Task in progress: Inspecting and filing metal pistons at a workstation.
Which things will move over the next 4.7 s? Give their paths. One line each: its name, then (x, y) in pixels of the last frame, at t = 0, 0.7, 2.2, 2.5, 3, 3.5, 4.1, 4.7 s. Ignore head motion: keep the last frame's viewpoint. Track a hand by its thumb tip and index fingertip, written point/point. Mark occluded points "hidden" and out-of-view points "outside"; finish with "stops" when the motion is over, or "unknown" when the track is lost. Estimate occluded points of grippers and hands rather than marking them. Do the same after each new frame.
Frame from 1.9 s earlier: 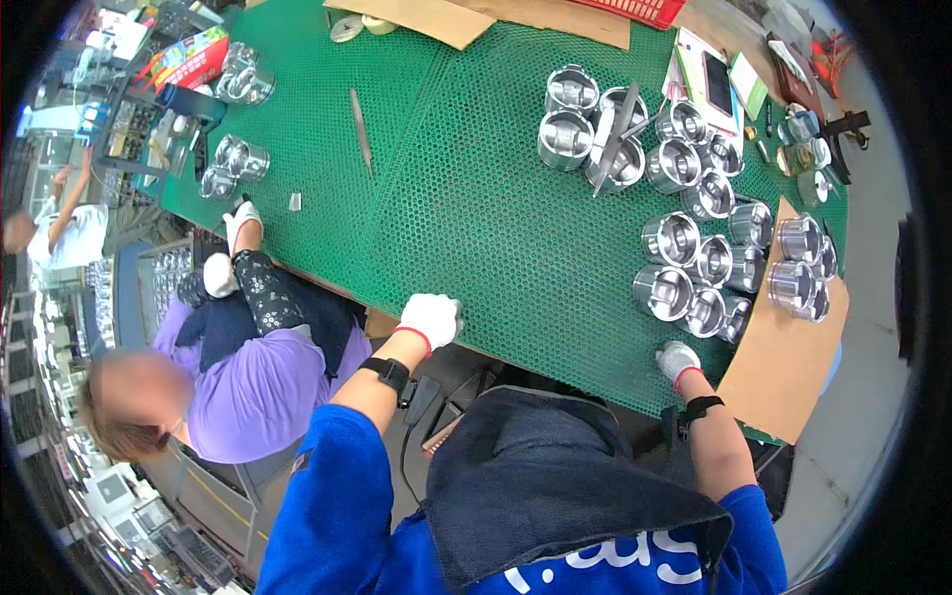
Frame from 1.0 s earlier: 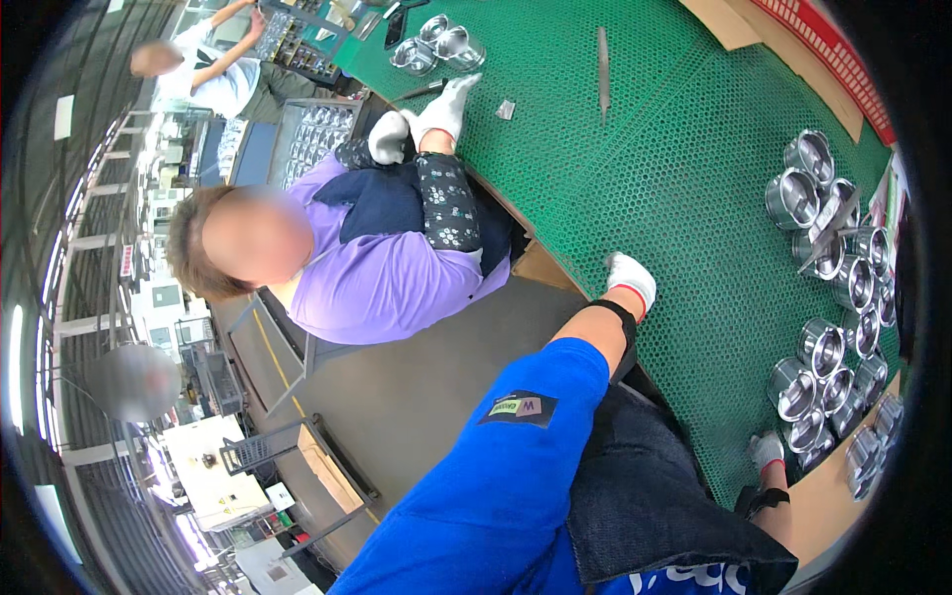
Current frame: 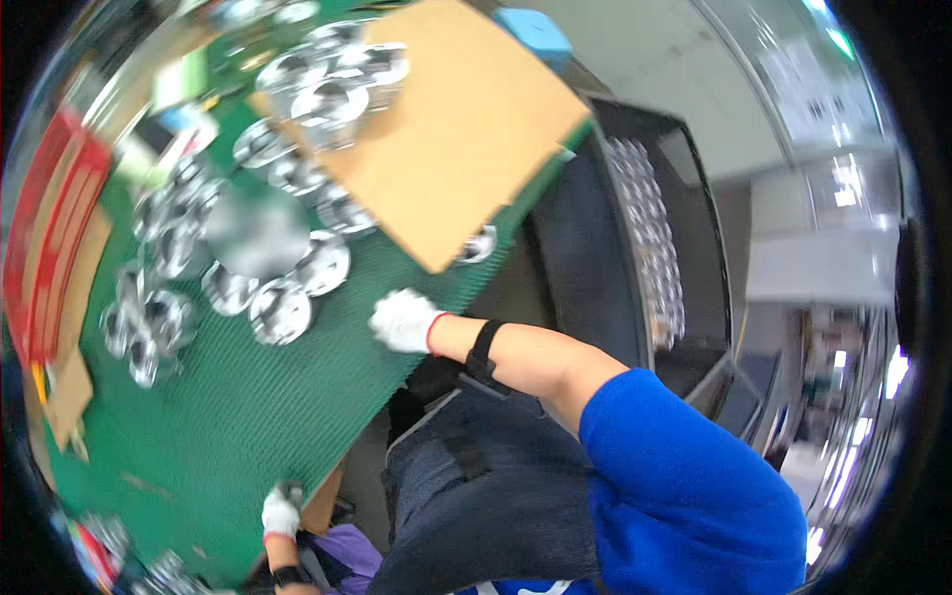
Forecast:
bunch of four metal pistons: hidden (616, 210) (551, 214) (547, 215) (557, 214) (643, 209) (584, 192) (407, 177)
bunch of four metal pistons: hidden (633, 259) (589, 265) (585, 268) (587, 271) (652, 299) (683, 287) (586, 118)
left hand: (296, 490)/(292, 487) (573, 313)/(571, 300) (554, 226)/(561, 221) (547, 227)/(554, 220) (557, 218)/(559, 218) (637, 224)/(642, 219) (579, 229)/(572, 201) (418, 195)/(397, 180)
right hand: (386, 331)/(390, 331) (600, 333)/(595, 337) (573, 278)/(562, 268) (567, 277)/(563, 269) (569, 281)/(569, 273) (642, 322)/(637, 312) (685, 312)/(680, 296) (600, 133)/(585, 127)

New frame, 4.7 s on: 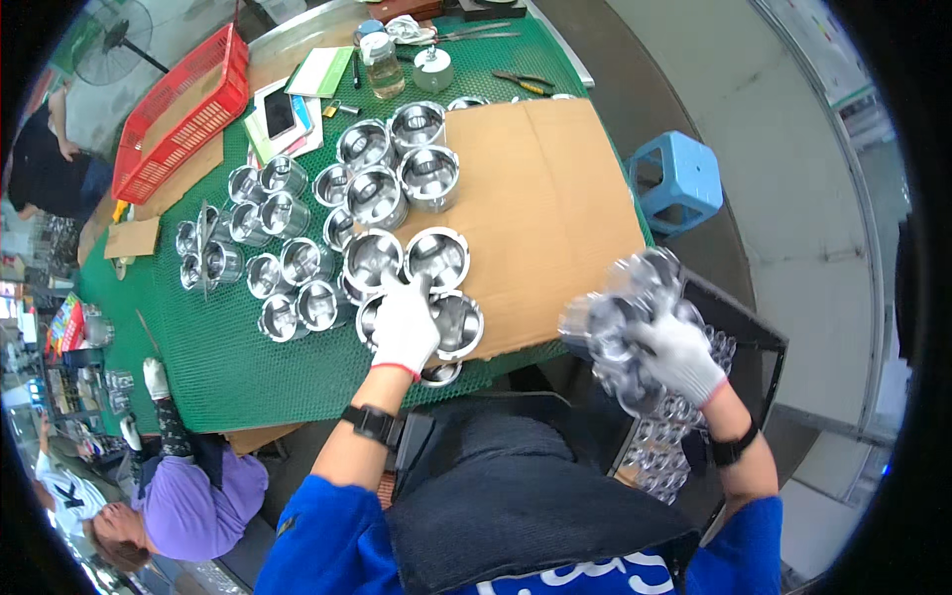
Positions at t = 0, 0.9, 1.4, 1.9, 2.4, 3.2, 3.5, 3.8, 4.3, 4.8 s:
bunch of four metal pistons: (414, 293) (410, 299) (461, 282) stops
bunch of four metal pistons: (632, 330) (535, 155) stops
bunch of four metal pistons: (659, 388) (659, 388) (659, 388) (659, 388) (650, 385) (646, 392) (689, 432) (683, 435) (577, 301) (566, 272)
bunch of four metal pistons: (649, 444) (649, 444) (649, 444) (649, 444) (641, 445) (629, 456) (604, 506) (609, 541) (660, 509) (693, 288)
left hand: (428, 307)/(422, 283) (432, 320)/(411, 287) (587, 407)/(617, 383) (717, 399)/(726, 392) (643, 388)/(652, 394) (644, 390)/(647, 394) (679, 429)/(683, 435) (660, 449)/(669, 449) (565, 318)/(579, 314) (563, 290)/(566, 285)
right hand: (643, 351)/(632, 335) (654, 259)/(634, 249) (593, 540)/(591, 529) (628, 504)/(630, 493) (623, 455)/(623, 434) (612, 459)/(612, 450) (583, 509)/(593, 498) (592, 550)/(600, 539) (651, 514)/(659, 501) (696, 309)/(685, 301)

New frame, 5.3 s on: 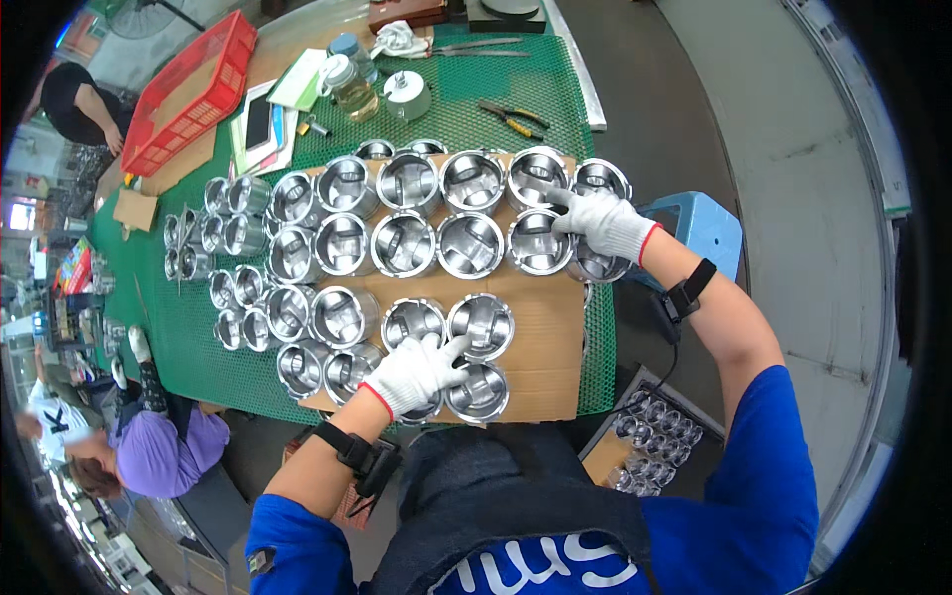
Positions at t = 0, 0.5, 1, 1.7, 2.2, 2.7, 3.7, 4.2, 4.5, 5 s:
bunch of four metal pistons: (446, 358) (443, 351) (482, 381) stops
bunch of four metal pistons: (568, 216) (593, 313) (573, 385) stops
bunch of four metal pistons: (601, 397) (601, 397) (601, 397) (601, 397) (601, 397) (594, 394) (587, 386) (611, 513) (554, 563) (244, 502)
bunch of four metal pistons: (638, 418) (638, 418) (638, 418) (638, 418) (638, 418) (638, 418) (603, 467) (519, 588) outside (459, 563)
left hand: (443, 380)/(458, 375) (431, 385)/(453, 372) (356, 416)/(360, 385) outside (618, 441)/(627, 435) (589, 405)/(603, 403) (578, 393)/(584, 387) (587, 507)/(598, 509) (516, 557)/(531, 556) (271, 510)/(271, 495)
right hand: (569, 236)/(544, 202) (573, 339)/(554, 322) (531, 413)/(531, 402) (433, 585)/(440, 577) (561, 573)/(562, 566) (616, 450)/(622, 435) (588, 471)/(593, 463) outside/(509, 585) outside/(522, 594) (477, 585)/(470, 566)

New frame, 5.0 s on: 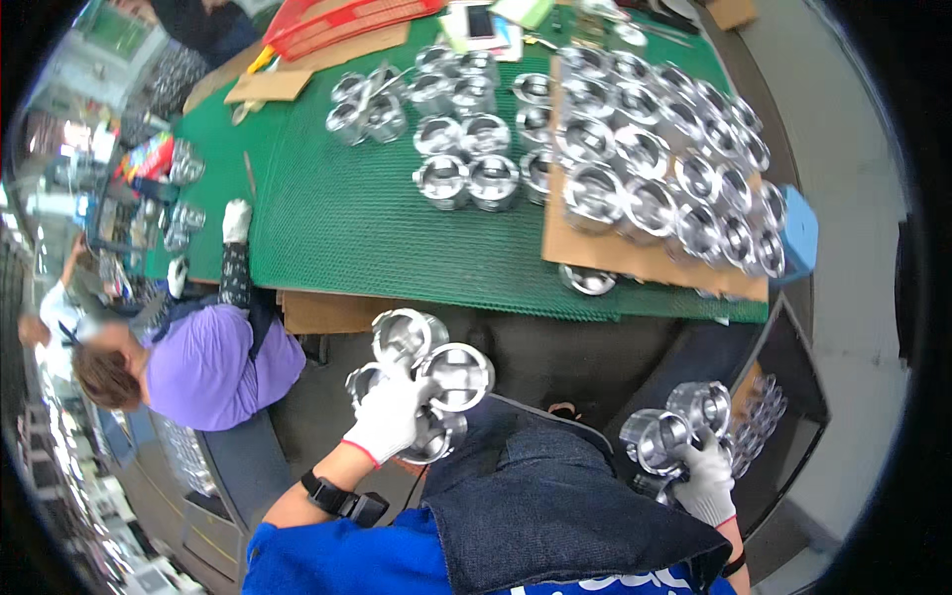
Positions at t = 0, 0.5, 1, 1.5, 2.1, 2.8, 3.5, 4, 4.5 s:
bunch of four metal pistons: (419, 384) (354, 427) (362, 440) (312, 303) (326, 139) (322, 119) stops
bunch of four metal pistons: (677, 439) (453, 285) (411, 193) (417, 204) (426, 213) (397, 185) stops
left hand: (428, 415)/(433, 393) (361, 452)/(357, 427) (377, 456)/(367, 434) (306, 302)/(303, 281) (315, 127)/(320, 116) (331, 352)/(328, 345) (571, 382)/(585, 380) (648, 493)/(654, 491) (777, 533)/(779, 533)
right hand: (676, 482)/(673, 454) (449, 314)/(416, 294) (389, 201)/(370, 192) (389, 208)/(381, 196) (399, 207)/(385, 201) (431, 263)/(408, 259) (447, 537)/(455, 532) (518, 571)/(520, 565) outside

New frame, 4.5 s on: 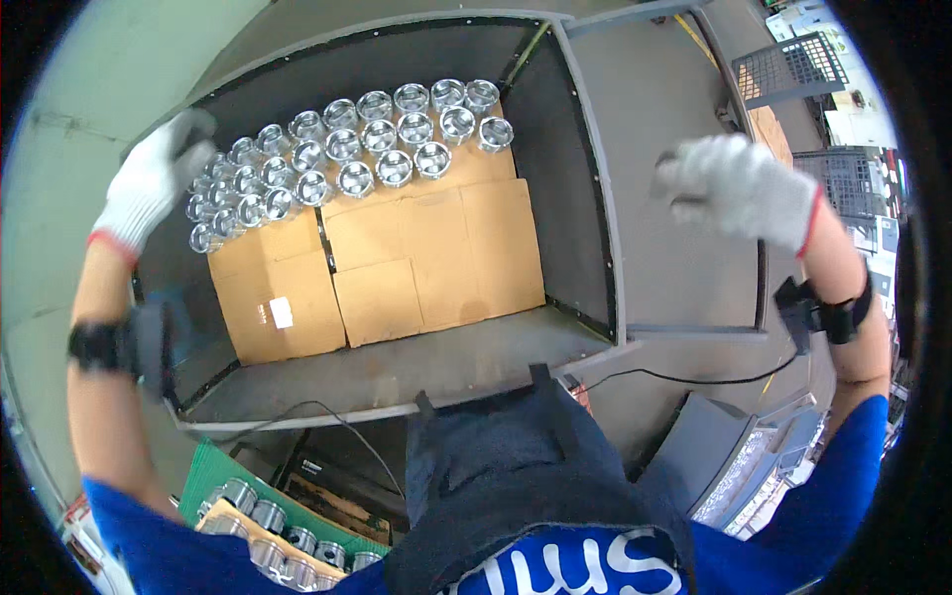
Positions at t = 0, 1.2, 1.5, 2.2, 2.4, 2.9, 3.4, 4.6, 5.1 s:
bunch of four metal pistons: (405, 147) (423, 152) (421, 161) (382, 225) (351, 326) (399, 523) (506, 574) outside outside
bunch of four metal pistons: (472, 115) (486, 129) (488, 141) (514, 203) (536, 223) (523, 292) (443, 474) (400, 561) (400, 561)
left hand: (201, 148)/(202, 125) (431, 165)/(423, 147) (431, 173)/(424, 156) (375, 272)/(371, 249) (357, 375)/(345, 347) (439, 514)/(411, 508) (519, 551)/(507, 555) (483, 589)/(475, 591) outside
right hand: (682, 210)/(668, 186) (480, 123)/(479, 108) (485, 135)/(479, 119) (541, 222)/(525, 199) (571, 256)/(554, 227) (553, 296)/(532, 273) (468, 449)/(454, 458) (424, 548)/(426, 550) (452, 494)/(441, 489)

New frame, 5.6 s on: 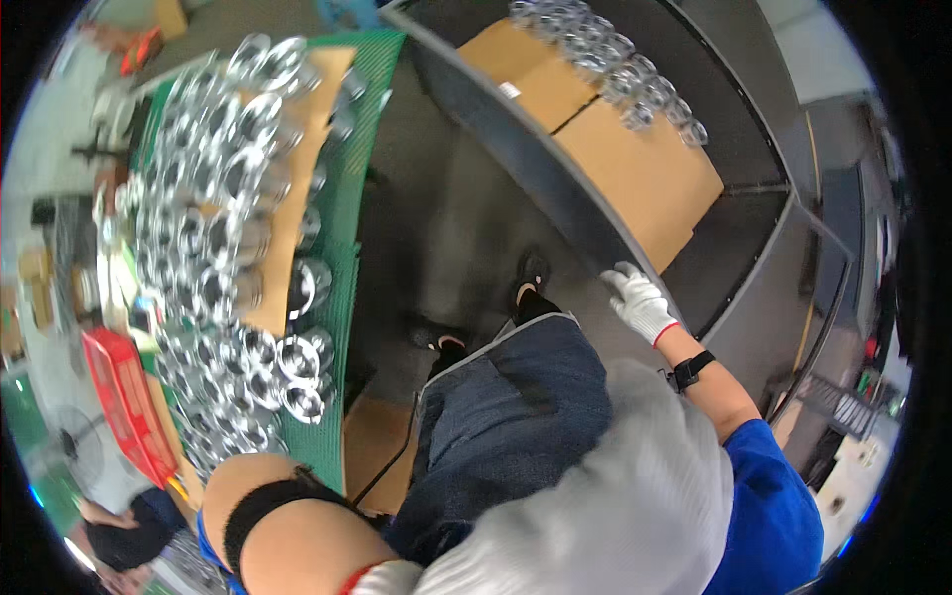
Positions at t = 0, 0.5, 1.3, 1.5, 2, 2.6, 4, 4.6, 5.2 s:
cardboard sheet with white label: (513, 82) (513, 82) (513, 82) (513, 82) (513, 82) (513, 82) (519, 76) outside (292, 334)
plain brown cardboard sheet: (632, 201) (632, 201) (632, 201) (632, 201) (619, 164) (616, 103) (629, 159) (686, 43) hidden
small torn cardboard piece: hidden (561, 179) (561, 179) (561, 179) (566, 188) (564, 169) (563, 85) outside (226, 419)
left hand: (679, 479)/(656, 451) (514, 209)/(517, 207) (556, 81)/(559, 83) (538, 155)/(535, 154) (552, 178)/(543, 175) (542, 161)/(539, 159) (543, 87)/(549, 86) outside (280, 475)/(275, 475)
right hand: (611, 301)/(604, 273) (653, 308)/(654, 291) (656, 157)/(654, 155) (595, 192)/(594, 191) (592, 192)/(601, 186) (593, 130)/(605, 125) (662, 178)/(668, 173) (733, 114)/(737, 112) unknown

